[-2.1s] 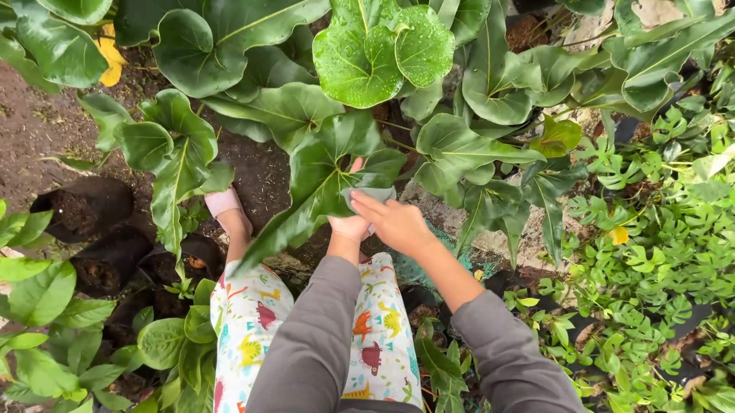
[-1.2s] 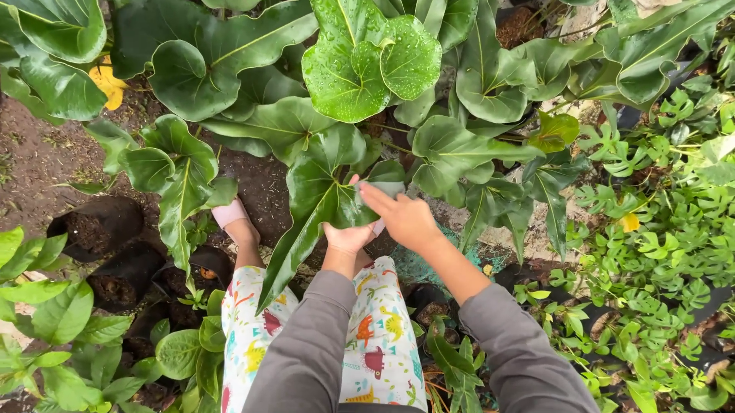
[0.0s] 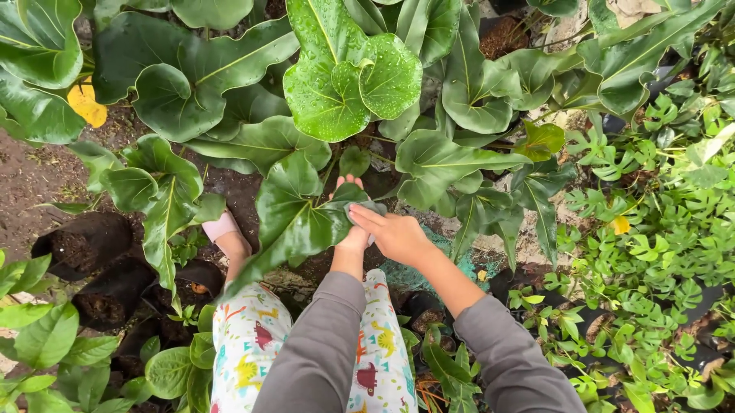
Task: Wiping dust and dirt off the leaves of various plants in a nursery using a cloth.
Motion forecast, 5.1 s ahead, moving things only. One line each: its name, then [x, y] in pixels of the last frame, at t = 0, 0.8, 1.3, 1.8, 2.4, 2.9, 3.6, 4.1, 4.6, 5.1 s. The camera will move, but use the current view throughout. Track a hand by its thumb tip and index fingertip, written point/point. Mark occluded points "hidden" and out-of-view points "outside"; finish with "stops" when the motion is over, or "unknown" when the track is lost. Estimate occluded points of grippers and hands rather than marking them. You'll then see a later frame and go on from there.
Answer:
grey cloth: [367, 210] [358, 204] [368, 200] [410, 272] [312, 183] [349, 177] [350, 193] [333, 215] [349, 194] [356, 192]
left hand: [328, 207]/[344, 190] [363, 224]/[367, 206] [387, 225]/[385, 210] [302, 251]/[310, 259] [275, 160]/[322, 177] [282, 162]/[330, 167] [290, 161]/[335, 163] [275, 157]/[323, 160] [287, 162]/[330, 172] [334, 175]/[339, 176]
right hand: [383, 233]/[353, 213] [377, 226]/[336, 209] [381, 222]/[347, 200] [422, 276]/[428, 234] [315, 201]/[311, 172] [344, 199]/[344, 166] [338, 215]/[353, 184] [318, 231]/[310, 203] [343, 215]/[341, 184] [350, 208]/[363, 174]

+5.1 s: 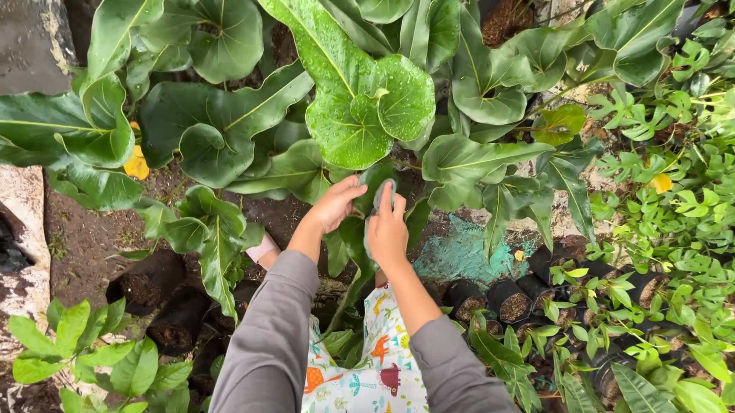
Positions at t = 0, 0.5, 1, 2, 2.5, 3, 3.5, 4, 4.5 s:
grey cloth: [382, 200] [384, 195] [417, 237] [358, 133] [349, 150] [368, 127] [329, 128] [319, 54] [349, 94]
left hand: [359, 186]/[364, 185] [366, 214]/[379, 188] [303, 166]/[314, 153] [309, 133]/[322, 133] [299, 146]/[337, 120] [309, 157]/[335, 141] [302, 149]/[341, 129] [286, 141]/[329, 117] [276, 57]/[314, 46]
right hand: [379, 216]/[386, 182] [382, 209]/[385, 170] [417, 230]/[450, 197] [359, 158]/[348, 121] [355, 155]/[335, 137] [377, 158]/[372, 164] [348, 115]/[340, 104] [329, 75]/[340, 44] [368, 110]/[347, 89]

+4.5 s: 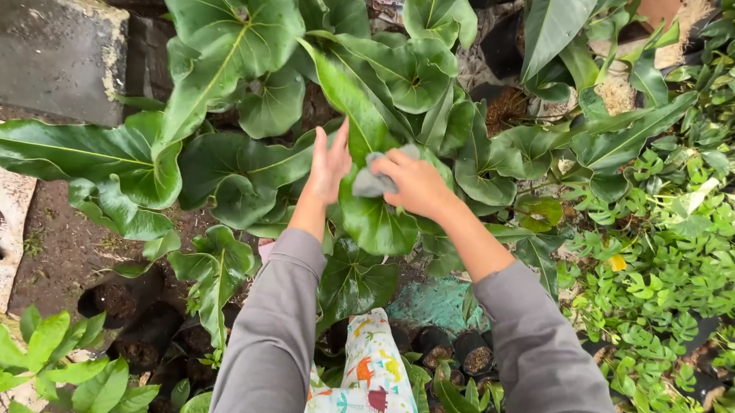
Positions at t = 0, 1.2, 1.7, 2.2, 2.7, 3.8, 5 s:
grey cloth: [377, 177] [412, 175] [409, 189] [456, 258] [440, 206] [481, 230] [434, 260]
left hand: [317, 131]/[347, 122] [374, 175]/[364, 171] [365, 166]/[356, 169] [346, 171]/[347, 169] [339, 174]/[338, 172] [420, 225]/[414, 217] [405, 237]/[427, 234]
right hand: [391, 192]/[376, 173] [428, 187]/[410, 174] [424, 206]/[410, 192] [452, 251]/[436, 233] [450, 217]/[438, 197] [477, 243]/[478, 227] [429, 271]/[430, 247]

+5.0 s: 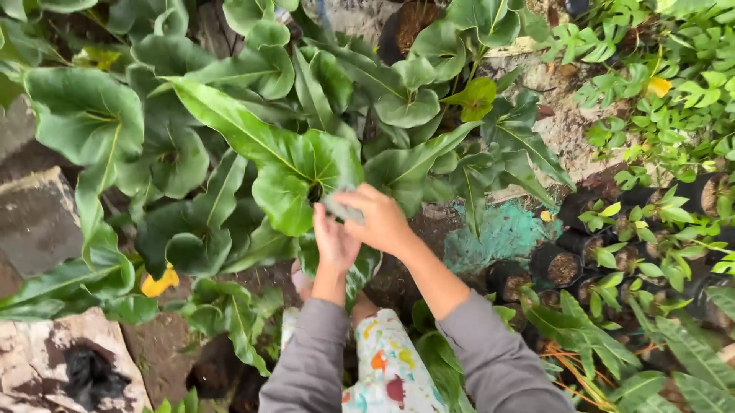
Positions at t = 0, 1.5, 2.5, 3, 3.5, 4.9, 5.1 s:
grey cloth: [343, 205] [341, 334] outside outside outside outside outside
left hand: [314, 201]/[345, 186] [311, 266]/[321, 275] outside/[28, 406] outside outside outside outside
right hand: [346, 217]/[331, 197] [340, 344]/[345, 323] outside outside outside outside outside

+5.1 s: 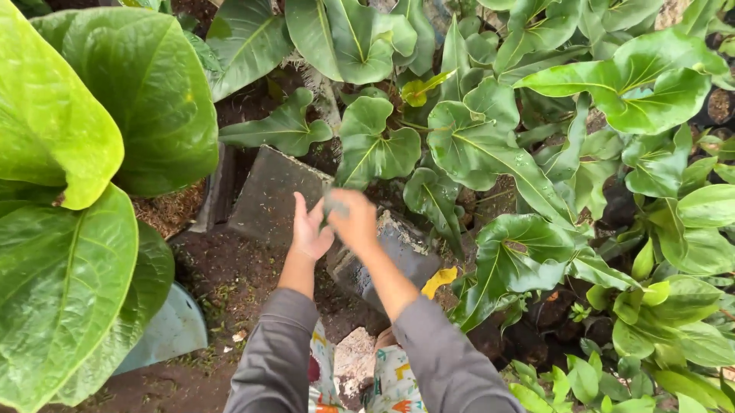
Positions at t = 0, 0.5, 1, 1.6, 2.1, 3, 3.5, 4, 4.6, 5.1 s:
grey cloth: [334, 205] [368, 170] [386, 183] [371, 183] [367, 179] [369, 161] [359, 162] [352, 174] [392, 200] [395, 184]
left hand: [291, 191]/[335, 187] [336, 232]/[333, 208] [335, 238]/[332, 214] [331, 230]/[338, 210] [355, 198]/[344, 169] [350, 179]/[347, 152] [345, 191]/[344, 153] [344, 196]/[341, 156] [345, 188]/[344, 154] [362, 157]/[373, 143]
right hand: [333, 212]/[331, 192] [363, 180]/[364, 165] [387, 192]/[382, 177] [369, 187]/[366, 171] [367, 183]/[361, 165] [370, 168]/[372, 156] [357, 172]/[357, 152] [356, 186]/[352, 168] [396, 208]/[391, 195] [400, 185]/[393, 171]

